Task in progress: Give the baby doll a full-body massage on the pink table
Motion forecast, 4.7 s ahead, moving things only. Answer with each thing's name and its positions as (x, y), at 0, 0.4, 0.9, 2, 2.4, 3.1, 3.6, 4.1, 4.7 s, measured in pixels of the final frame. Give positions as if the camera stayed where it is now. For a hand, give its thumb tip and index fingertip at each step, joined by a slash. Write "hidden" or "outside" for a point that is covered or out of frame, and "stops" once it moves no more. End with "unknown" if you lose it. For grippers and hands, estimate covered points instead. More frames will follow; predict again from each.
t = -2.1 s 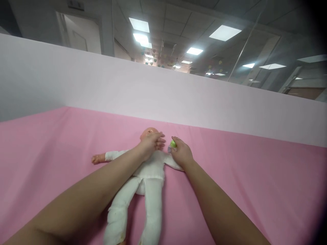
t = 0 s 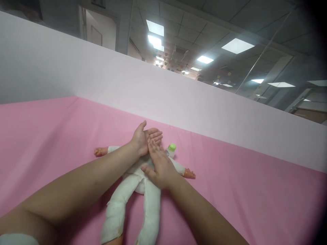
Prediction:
right hand: (141, 168)/(148, 142) (135, 176)/(147, 143) (139, 171)/(149, 142) (143, 172)/(142, 153) (145, 179)/(139, 167) (153, 167)/(153, 151) (165, 164)/(156, 150) (164, 164)/(155, 151) (138, 214)/(130, 185)

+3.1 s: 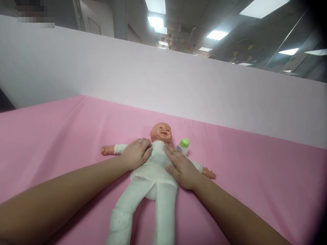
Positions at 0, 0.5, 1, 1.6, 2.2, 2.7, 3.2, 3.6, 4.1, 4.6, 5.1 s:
left hand: (152, 148)/(152, 149) (166, 218)/(178, 211) (158, 160)/(165, 147) (152, 149)/(156, 144) (153, 151)/(157, 147) (166, 203)/(180, 178) (153, 149)/(156, 141) (154, 148)/(158, 143) (154, 150)/(158, 143) (153, 150)/(157, 143) (167, 189)/(179, 173)
right hand: (165, 168)/(162, 148) (178, 162)/(167, 147) (177, 162)/(166, 148) (150, 230)/(139, 192) (176, 159)/(168, 147) (176, 162)/(169, 149) (177, 161)/(168, 150) (149, 241)/(136, 215) (162, 170)/(161, 150) (176, 160)/(171, 152) (176, 162)/(170, 152)

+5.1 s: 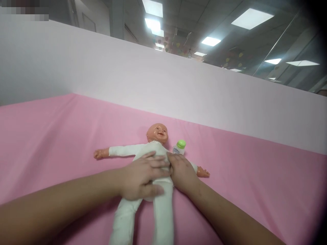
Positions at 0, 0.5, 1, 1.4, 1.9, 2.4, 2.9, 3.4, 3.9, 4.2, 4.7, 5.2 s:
left hand: (163, 193)/(175, 175) (147, 147)/(150, 147) (149, 150)/(151, 148) (144, 153)/(145, 147) (118, 147)/(119, 139) (117, 137)/(115, 134) (114, 138)/(114, 136) (113, 135)/(114, 135) (114, 141)/(116, 135) (115, 136)/(115, 138) stops
right hand: (172, 164)/(166, 154) (169, 163)/(164, 153) (153, 187)/(149, 160) (166, 169)/(170, 153) (195, 167)/(195, 159) (203, 159)/(201, 156) (201, 163)/(200, 161) (204, 157)/(202, 160) (200, 166)/(201, 161) (199, 162)/(203, 165) (202, 158)/(200, 158) (198, 164)/(201, 163)

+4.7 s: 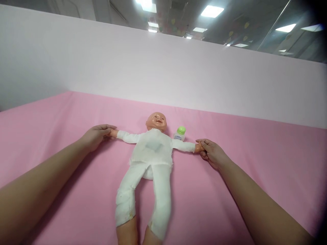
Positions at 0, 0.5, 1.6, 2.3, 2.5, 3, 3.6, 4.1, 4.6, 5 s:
right hand: (199, 141)/(197, 142) (195, 147)/(198, 146) (195, 147)/(197, 147) (198, 144)/(195, 141) (197, 148)/(195, 142) (196, 142)/(197, 148) (199, 149)/(196, 141) (196, 145)/(201, 149) (198, 144)/(198, 140) (196, 150)/(196, 146)

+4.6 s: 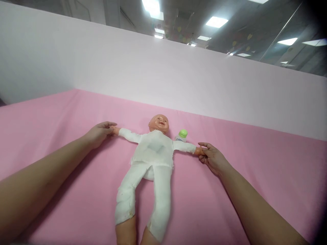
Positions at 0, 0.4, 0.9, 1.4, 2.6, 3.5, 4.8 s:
left hand: (116, 129)/(117, 125) (119, 130)/(117, 128) (118, 127)/(118, 130) (118, 131)/(119, 127) (138, 142)/(138, 135) (130, 130)/(128, 134) (129, 135)/(127, 134)
right hand: (199, 148)/(199, 144) (197, 153)/(197, 150) (198, 144)/(197, 151) (198, 148)/(197, 143) (186, 150)/(191, 143) (194, 143)/(202, 137) (194, 142)/(198, 137)

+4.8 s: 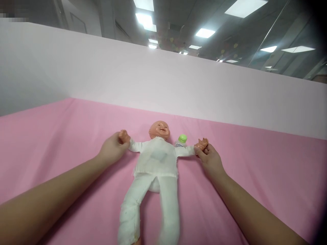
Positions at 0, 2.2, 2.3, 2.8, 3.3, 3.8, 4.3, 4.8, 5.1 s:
right hand: (195, 148)/(198, 142) (192, 152)/(200, 139) (189, 155)/(196, 141) (176, 168)/(168, 161) (198, 146)/(201, 144) (194, 151)/(204, 139) (174, 170)/(167, 164) (197, 146)/(199, 141) (194, 151)/(198, 147)

